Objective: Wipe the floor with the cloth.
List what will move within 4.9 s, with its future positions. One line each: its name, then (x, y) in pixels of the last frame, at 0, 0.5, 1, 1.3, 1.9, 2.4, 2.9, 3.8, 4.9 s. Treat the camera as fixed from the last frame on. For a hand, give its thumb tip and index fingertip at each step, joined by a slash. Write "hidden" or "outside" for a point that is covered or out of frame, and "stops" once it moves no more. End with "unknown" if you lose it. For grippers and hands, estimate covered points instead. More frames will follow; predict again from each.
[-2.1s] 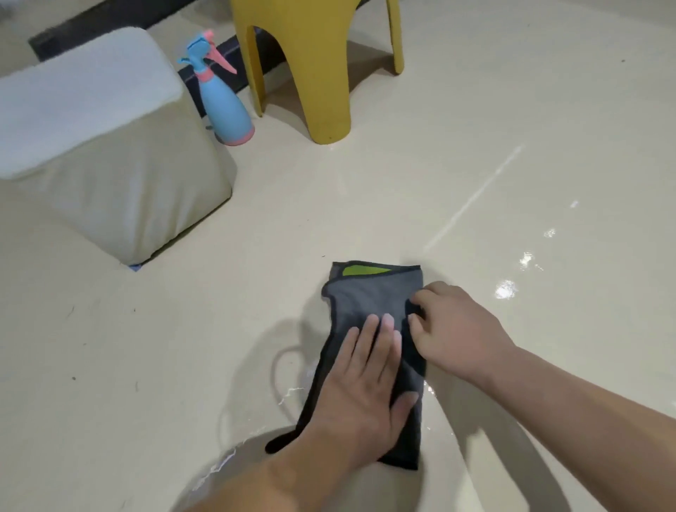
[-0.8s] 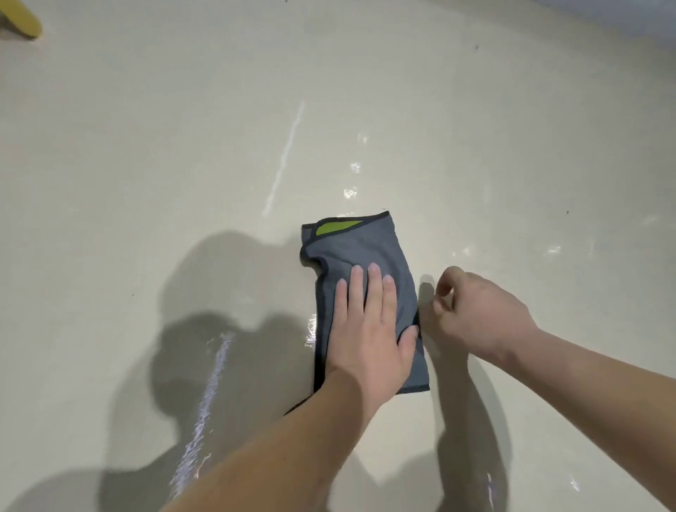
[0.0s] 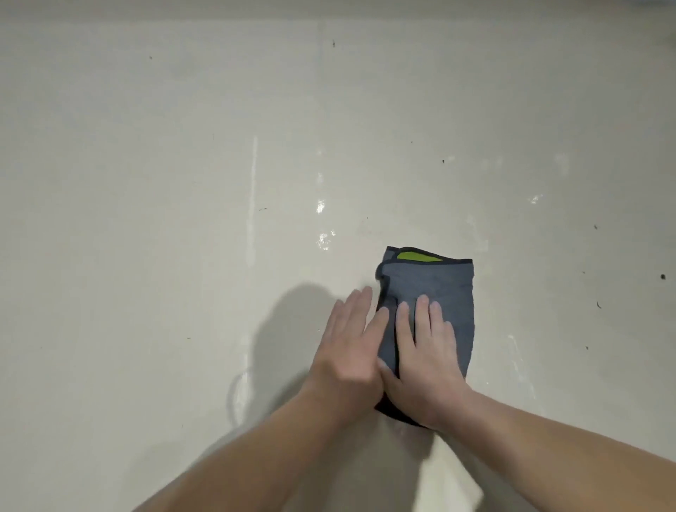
gray and green cloth: (425, 336) (492, 293) (593, 344) (669, 319) outside outside outside (592, 483) (318, 442)
left hand: (368, 352)/(378, 308) (440, 383)/(443, 307) (600, 379)/(566, 328) (651, 364)/(631, 324) outside outside outside (559, 487)/(547, 425) (339, 496)/(335, 409)
right hand: (379, 348)/(405, 303) (468, 324)/(464, 268) (587, 380)/(553, 326) (635, 333)/(641, 293) outside outside (650, 350)/outside (596, 470)/(594, 447) (382, 455)/(393, 460)

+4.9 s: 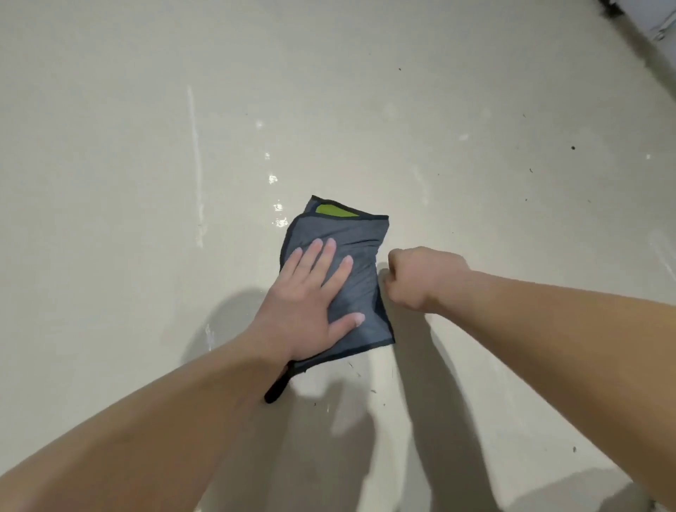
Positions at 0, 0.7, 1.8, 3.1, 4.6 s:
gray and green cloth: (334, 283) (206, 329) outside (450, 398) outside
left hand: (358, 313)/(343, 260) (232, 346)/(210, 296) outside (460, 413)/(457, 363) outside
right hand: (388, 271)/(397, 276) (265, 260)/(278, 261) outside (505, 430)/(498, 364) outside

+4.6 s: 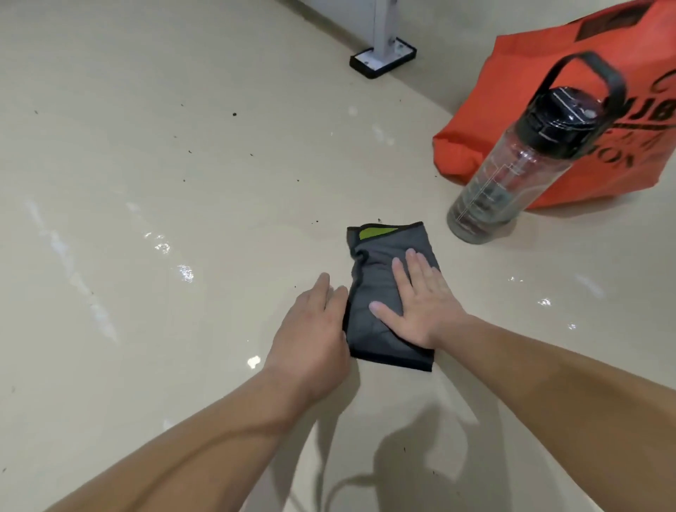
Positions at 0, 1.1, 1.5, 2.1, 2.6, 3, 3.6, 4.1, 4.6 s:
gray and green cloth: (393, 296) (462, 343) (615, 405) (495, 406) (545, 321) (620, 357) (439, 371) (280, 345) (263, 356)
left hand: (336, 330)/(344, 289) (419, 341)/(424, 328) (529, 412)/(544, 382) (438, 356)/(441, 347) (520, 343)/(524, 320) (548, 365)/(555, 343) (373, 381)/(398, 334) (211, 352)/(235, 291) (289, 368)/(280, 312)
right hand: (374, 303)/(398, 258) (424, 343)/(435, 300) (588, 383)/(624, 372) (447, 388)/(478, 358) (505, 311)/(524, 277) (587, 337)/(623, 331) (391, 371)/(422, 341) (233, 370)/(258, 315) (320, 366)/(325, 358)

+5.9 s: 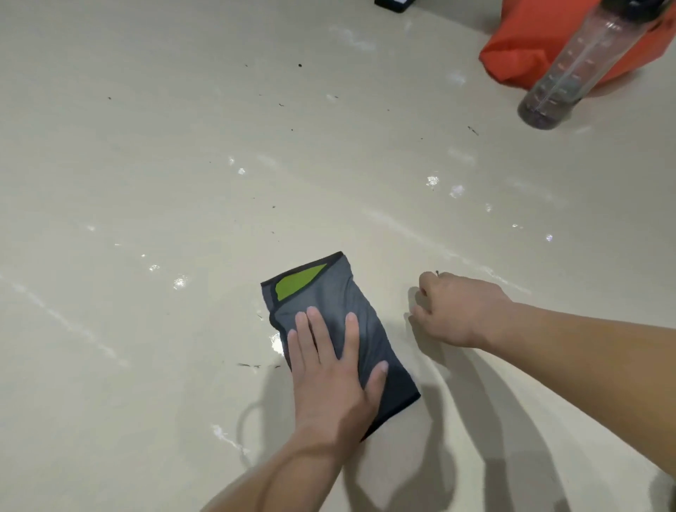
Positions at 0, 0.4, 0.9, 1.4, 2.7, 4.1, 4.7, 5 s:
gray and green cloth: (338, 343) (334, 306) (306, 436) (446, 348) (648, 338) (621, 297) (527, 426) (399, 509)
left hand: (377, 363)/(346, 320) (357, 323)/(347, 272) (345, 424)/(297, 390) (489, 366)/(459, 312) (615, 388)/(594, 349) (560, 399)/(543, 338) outside/(456, 445) outside/(329, 436)
right hand: (414, 297)/(427, 292) (358, 310)/(362, 308) (359, 358)/(363, 364) (517, 349)/(523, 353) (612, 340)/(628, 292) (568, 296)/(590, 263) (454, 438)/(490, 376) outside/(357, 463)

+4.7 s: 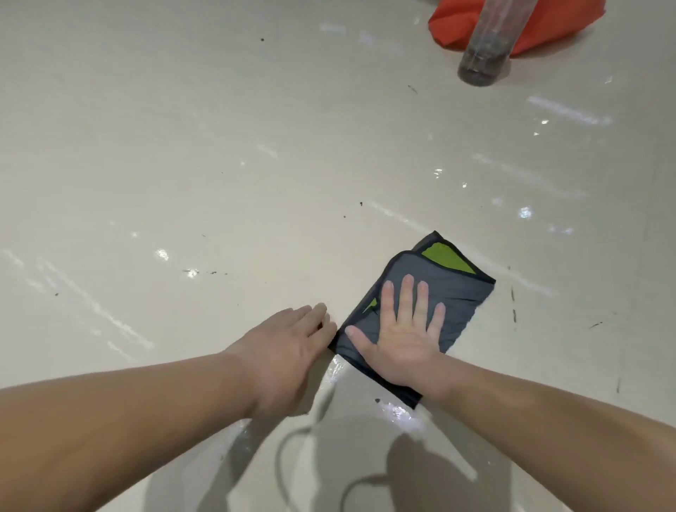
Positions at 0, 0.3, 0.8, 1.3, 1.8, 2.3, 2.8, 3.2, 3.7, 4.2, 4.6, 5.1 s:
gray and green cloth: (414, 317) (293, 371) (299, 364) (117, 327) (80, 382) (239, 354) (226, 495) (251, 471) (436, 478) outside (553, 480) outside
left hand: (308, 369)/(337, 317) (218, 365)/(241, 315) (314, 417)/(328, 358) (152, 345)/(141, 301) (115, 406)/(110, 351) (269, 402)/(270, 344) outside/(251, 499) outside/(280, 450) outside/(471, 467) outside outside outside
right hand: (350, 325)/(391, 281) (234, 416)/(267, 343) (318, 348)/(332, 354) (210, 308)/(223, 299) (123, 331)/(146, 334) (288, 378)/(309, 410) (254, 460)/(283, 473) outside outside outside (506, 481)/(552, 428) outside

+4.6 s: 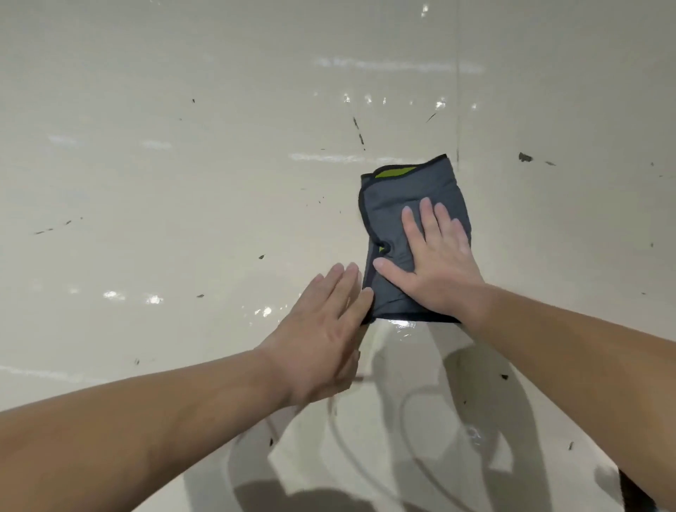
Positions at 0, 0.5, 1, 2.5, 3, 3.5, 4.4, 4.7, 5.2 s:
gray and green cloth: (417, 243) (390, 315) (284, 297) (111, 459) outside outside (95, 479) (264, 412) outside
left hand: (352, 354)/(360, 293) (311, 415)/(324, 344) (243, 504)/(209, 421) (159, 511)/(143, 455) outside outside outside/(122, 463) (299, 479)/(296, 407) outside
right hand: (381, 260)/(410, 208) (341, 369)/(374, 312) (251, 359)/(276, 295) (65, 491)/(103, 452) outside outside (102, 448)/(120, 441) (310, 409)/(323, 418) (338, 508)/outside

